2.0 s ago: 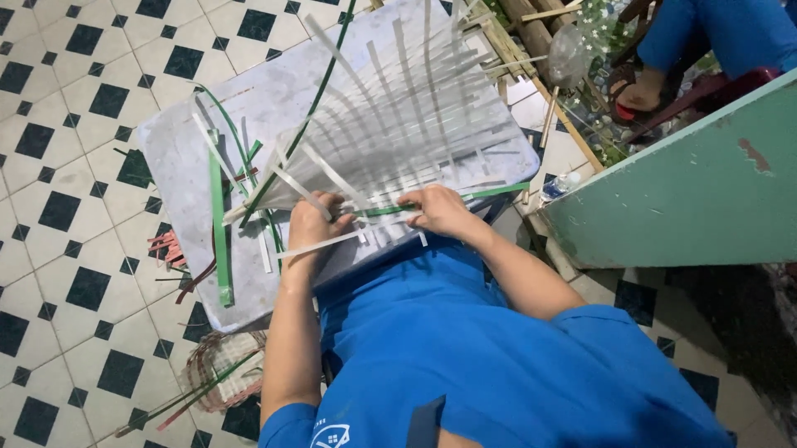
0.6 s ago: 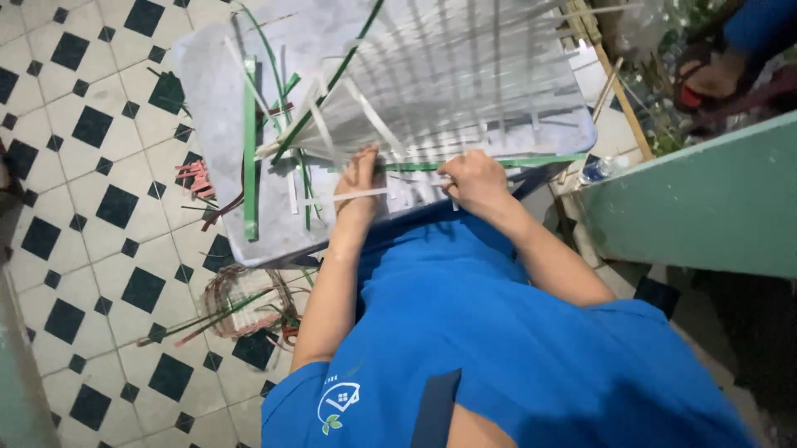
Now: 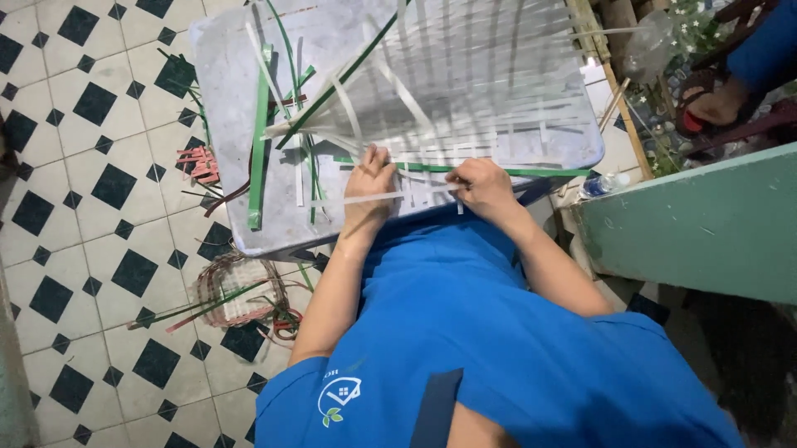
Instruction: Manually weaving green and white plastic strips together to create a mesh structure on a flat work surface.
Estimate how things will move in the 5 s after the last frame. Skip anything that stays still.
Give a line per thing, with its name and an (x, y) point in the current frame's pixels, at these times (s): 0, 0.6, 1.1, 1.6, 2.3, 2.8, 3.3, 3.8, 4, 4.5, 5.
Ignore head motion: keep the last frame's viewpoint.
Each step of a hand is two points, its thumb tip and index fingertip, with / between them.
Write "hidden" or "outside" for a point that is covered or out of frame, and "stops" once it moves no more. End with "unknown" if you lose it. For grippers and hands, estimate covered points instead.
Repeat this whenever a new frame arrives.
white plastic strip: (386, 195) (383, 191) (382, 204) (385, 198) (376, 202) (383, 181) (385, 174) (388, 175) (385, 174) (385, 176) (415, 169)
left hand: (389, 171)/(393, 172) (366, 168)/(374, 162) (362, 175)/(386, 157) (347, 184)/(393, 151) (360, 170)/(394, 153) (379, 162)/(386, 147) (395, 174)/(404, 128) (395, 173)/(404, 129) (395, 176)/(410, 137) (401, 173)/(411, 134) (411, 178)/(414, 131)
right hand: (450, 185)/(452, 181) (446, 171)/(450, 168) (449, 180)/(453, 171) (463, 180)/(459, 168) (451, 185)/(448, 174) (454, 180)/(452, 174) (449, 180)/(451, 172) (450, 179)/(451, 171) (449, 179)/(450, 171) (449, 181)/(450, 172) (476, 171)/(476, 152)

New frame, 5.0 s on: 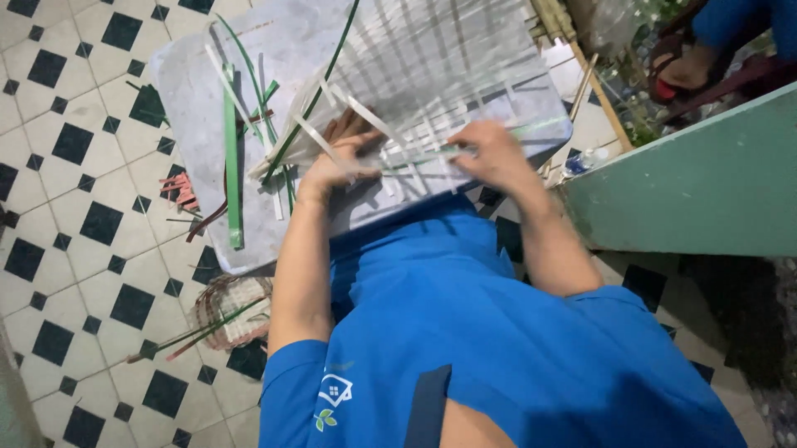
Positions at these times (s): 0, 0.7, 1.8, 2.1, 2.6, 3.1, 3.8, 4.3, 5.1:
white woven plastic mesh: (417, 75) (413, 74) (407, 64) (407, 64) (410, 60) (409, 59) (411, 62) (406, 52) (412, 52)
green plastic strip: (436, 154) (434, 151) (430, 143) (434, 141) (440, 135) stops
white plastic strip: (389, 169) (408, 142) (396, 128) (390, 170) (382, 206) (367, 213) (434, 150) (670, 103) (347, 193)
left hand: (387, 179)/(385, 131) (376, 174)/(375, 142) (402, 166)/(388, 133) (391, 168)/(396, 128) (398, 168)/(409, 130) (403, 164)/(412, 139) (406, 163)/(407, 159) stops
right hand: (449, 164)/(446, 145) (460, 145)/(460, 136) (459, 129)/(460, 126) (445, 144)/(445, 139) (436, 165)/(431, 159) (423, 173)/(420, 152) (476, 121)/(477, 121) (494, 92)/(490, 87) (426, 167)/(428, 164)

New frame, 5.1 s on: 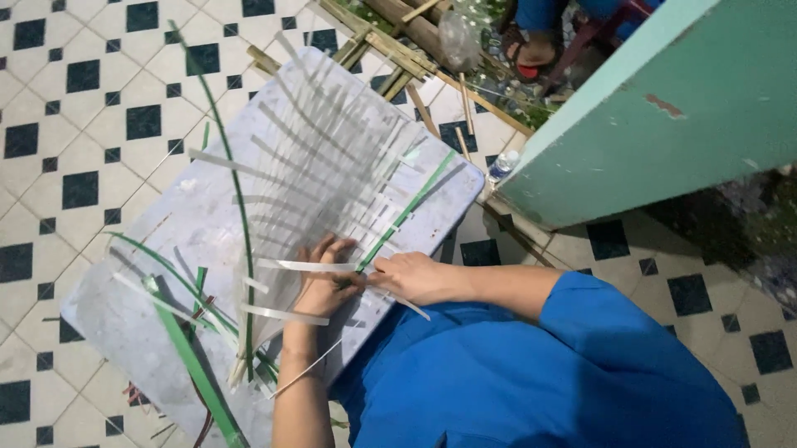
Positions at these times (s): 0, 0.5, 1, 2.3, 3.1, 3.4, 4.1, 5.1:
green plastic strip: (376, 248) (378, 244) (379, 249) (420, 198) (376, 249) stops
white plastic strip: (326, 352) (354, 358) (359, 323) (339, 315) (327, 269) (319, 258) (336, 267) (340, 252)
left hand: (361, 288)/(362, 288) (367, 290)/(366, 283) (367, 293)/(365, 287) (362, 281)/(353, 254) (358, 282)/(353, 262) (360, 285)/(358, 257) (366, 277)/(356, 254) (366, 279)/(370, 259)
right hand: (384, 284)/(384, 279) (382, 282)/(379, 281) (393, 298)/(390, 280) (361, 291)/(354, 282) (399, 252)/(400, 245) (385, 236)/(387, 231) (402, 239)/(395, 228) (408, 227)/(406, 225)

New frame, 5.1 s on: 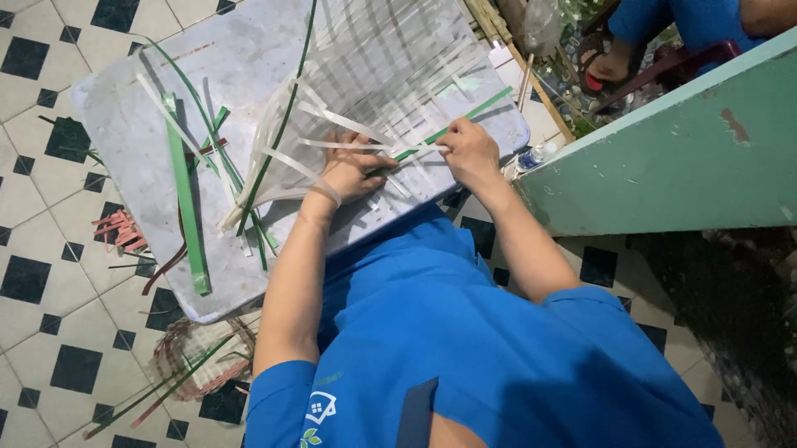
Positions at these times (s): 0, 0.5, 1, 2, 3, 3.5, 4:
white woven plastic mesh: (367, 82) (364, 83) (364, 82) (361, 82) (347, 101) (335, 92) (344, 96)
white plastic strip: (367, 147) (396, 123) (404, 97) (408, 84) (401, 87) (395, 84) (405, 88)
left hand: (382, 182)/(393, 164) (382, 180)/(394, 159) (382, 180)/(392, 160) (384, 177)/(394, 160) (338, 196)/(339, 188) unknown
right hand: (440, 150)/(440, 146) (446, 136)/(450, 120) (444, 127)/(451, 115) (445, 119)/(448, 116) (442, 118)/(446, 110) (442, 114)/(441, 112) (445, 115)/(449, 110)

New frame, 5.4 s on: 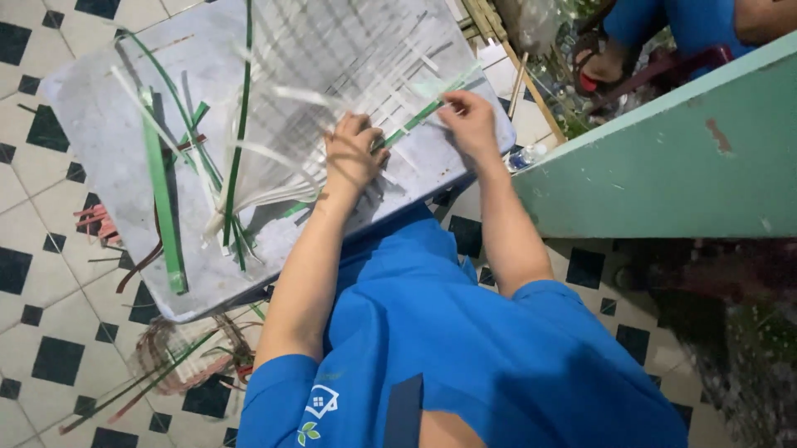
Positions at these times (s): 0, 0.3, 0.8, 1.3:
white plastic strip: (411, 68) (442, 44) (396, 86) (390, 79)
right hand: (435, 115)/(437, 99) (474, 95)/(476, 80) (423, 123)/(430, 105) (415, 116)/(423, 107)

